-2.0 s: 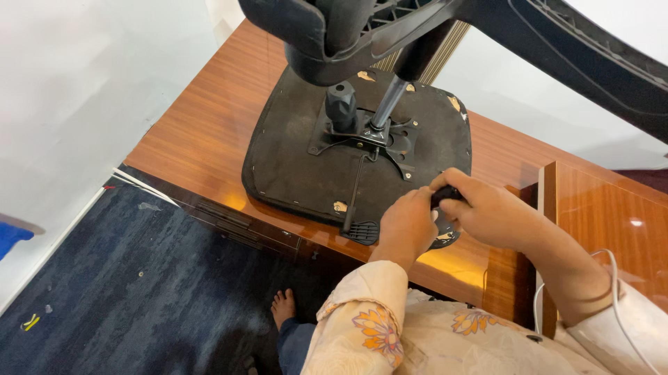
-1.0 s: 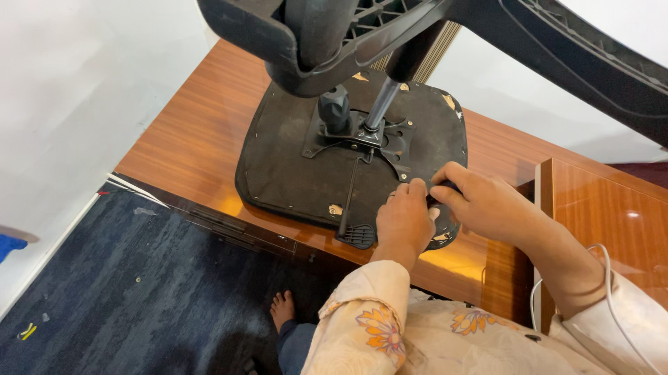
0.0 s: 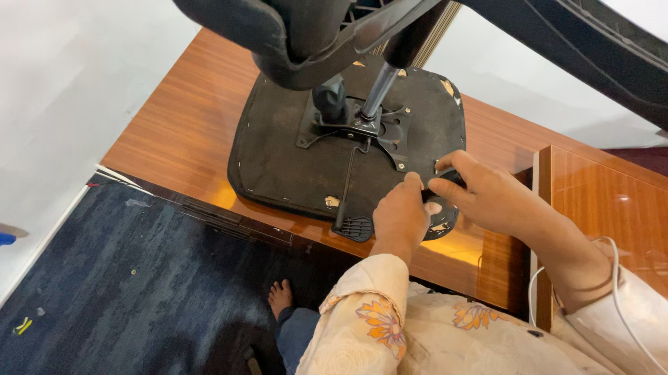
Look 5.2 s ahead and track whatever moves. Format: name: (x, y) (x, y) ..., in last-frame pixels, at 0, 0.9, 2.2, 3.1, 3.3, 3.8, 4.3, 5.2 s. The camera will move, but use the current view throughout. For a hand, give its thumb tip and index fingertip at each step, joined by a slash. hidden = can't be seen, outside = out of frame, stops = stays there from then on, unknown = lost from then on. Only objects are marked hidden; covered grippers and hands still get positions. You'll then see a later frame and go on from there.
left hand: (436, 207)/(417, 192) (432, 201)/(426, 184) (428, 198)/(410, 180) (428, 202)/(410, 184) (427, 199)/(422, 183) (425, 197)/(420, 180) (425, 196)/(420, 177) (427, 200)/(413, 182)
right hand: (441, 189)/(448, 178) (435, 198)/(427, 183) (428, 186)/(429, 153) (436, 179)/(434, 163) (441, 177)/(440, 159) (442, 178)/(446, 159) (444, 172)/(448, 158) (435, 180)/(438, 160)

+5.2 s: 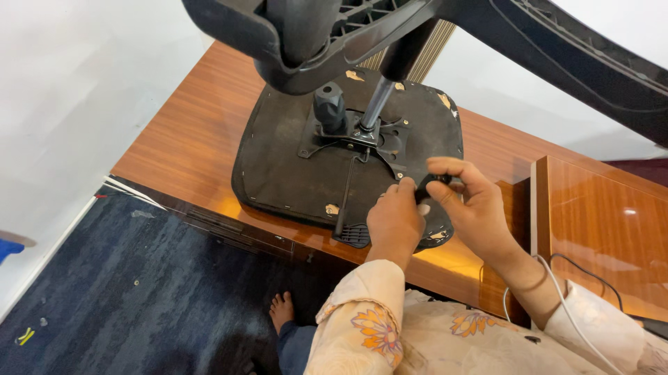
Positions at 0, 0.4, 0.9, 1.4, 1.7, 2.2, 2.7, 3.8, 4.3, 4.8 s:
right hand: (431, 187)/(433, 168) (441, 186)/(438, 168) (438, 190)/(437, 170) (432, 196)/(432, 179) (438, 190)/(435, 168) (444, 190)/(442, 171) (445, 193)/(443, 172) (443, 190)/(439, 169) stops

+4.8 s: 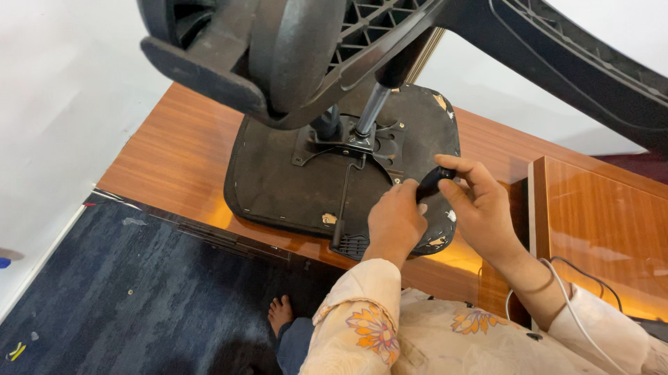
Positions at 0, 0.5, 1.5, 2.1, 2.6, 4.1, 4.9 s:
black-handled screwdriver: (430, 182) (426, 185) (438, 188) (435, 188) (436, 194) (427, 192) (436, 199)
right hand: (443, 187)/(440, 164) (439, 189)/(433, 168) (451, 189)/(448, 171) (446, 187)/(445, 168) (446, 194)/(449, 178) (441, 197)/(435, 179) (446, 199)/(438, 180)

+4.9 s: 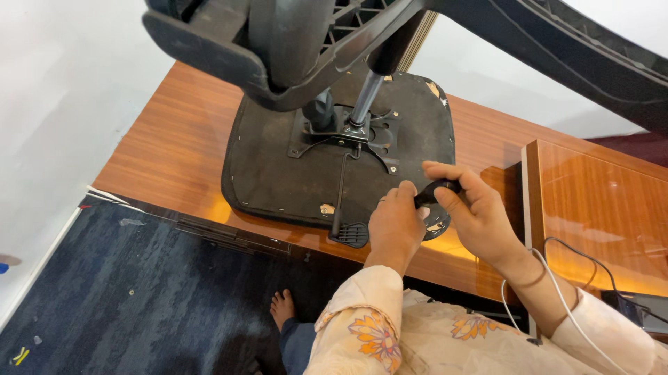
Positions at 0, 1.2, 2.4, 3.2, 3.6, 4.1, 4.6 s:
black-handled screwdriver: (430, 193) (437, 197) (434, 201) (441, 207) (446, 212) (449, 208) (450, 201)
left hand: (426, 211)/(412, 195) (406, 221)/(403, 215) (402, 226)/(389, 217) (388, 221)/(384, 215) (384, 220)/(379, 210) (385, 214)/(377, 212) (384, 208)/(385, 209)
right hand: (440, 194)/(432, 175) (434, 197)/(448, 177) (429, 213)/(437, 182) (455, 208)/(465, 186) (461, 213)/(473, 189) (468, 207)/(482, 188) (471, 203)/(488, 185)

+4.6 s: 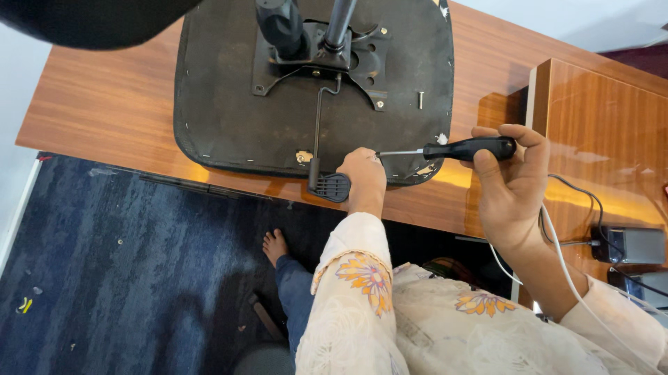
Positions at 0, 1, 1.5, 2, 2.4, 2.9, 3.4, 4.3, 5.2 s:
black-handled screwdriver: (454, 151) (445, 149) (438, 145) (440, 146) (441, 143) (436, 145) (470, 142) (475, 160) (415, 195)
left hand: (375, 156)/(376, 156) (376, 157)/(376, 157) (378, 165)/(374, 163) (377, 164)/(375, 160) (376, 162)/(377, 162) (375, 159)/(375, 160) (377, 155)/(375, 151) (393, 127)/(394, 103) (287, 180)/(284, 173)
right hand: (479, 153)/(503, 130) (462, 155)/(478, 128) (454, 152)/(452, 125) (458, 151)/(460, 120) (462, 147)/(465, 117) (458, 150)/(461, 119) (491, 147)/(504, 116) (502, 160)/(515, 137) (387, 175)/(388, 156)

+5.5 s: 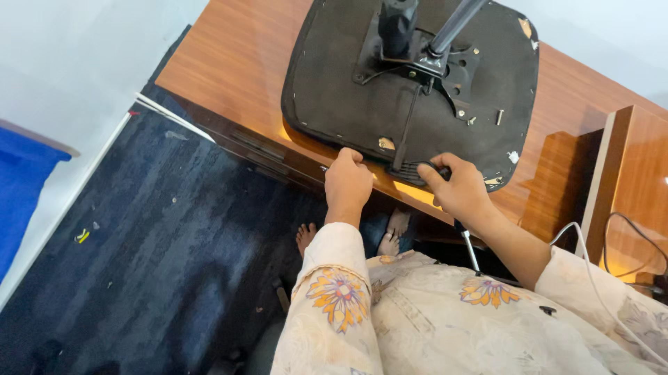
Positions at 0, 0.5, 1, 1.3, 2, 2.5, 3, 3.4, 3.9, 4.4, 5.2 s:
black-handled screwdriver: (453, 203) (470, 214) (476, 137) (432, 135) (419, 131) (410, 129) (413, 130) (412, 135) (410, 136) (405, 138) (426, 123)
black office chair: (433, 56) (424, 58) (406, 60) stops
left hand: (362, 166)/(359, 158) (372, 166)/(366, 155) (380, 184)/(372, 154) (383, 177)/(370, 143) (384, 165)/(385, 147) (383, 165)/(381, 154) (381, 158)/(382, 161) (381, 157)/(385, 162) (381, 156)/(383, 163) (382, 155)/(384, 161) (429, 144)/(417, 120)
right hand: (421, 169)/(427, 171) (441, 171)/(444, 185) (495, 119)/(517, 104) (443, 131)/(465, 112) (420, 128)/(434, 114) (403, 131)/(419, 115) (410, 134)/(421, 118) (401, 139)/(426, 133) (407, 143)/(415, 125) (395, 147)/(404, 127) (422, 136)/(422, 111)

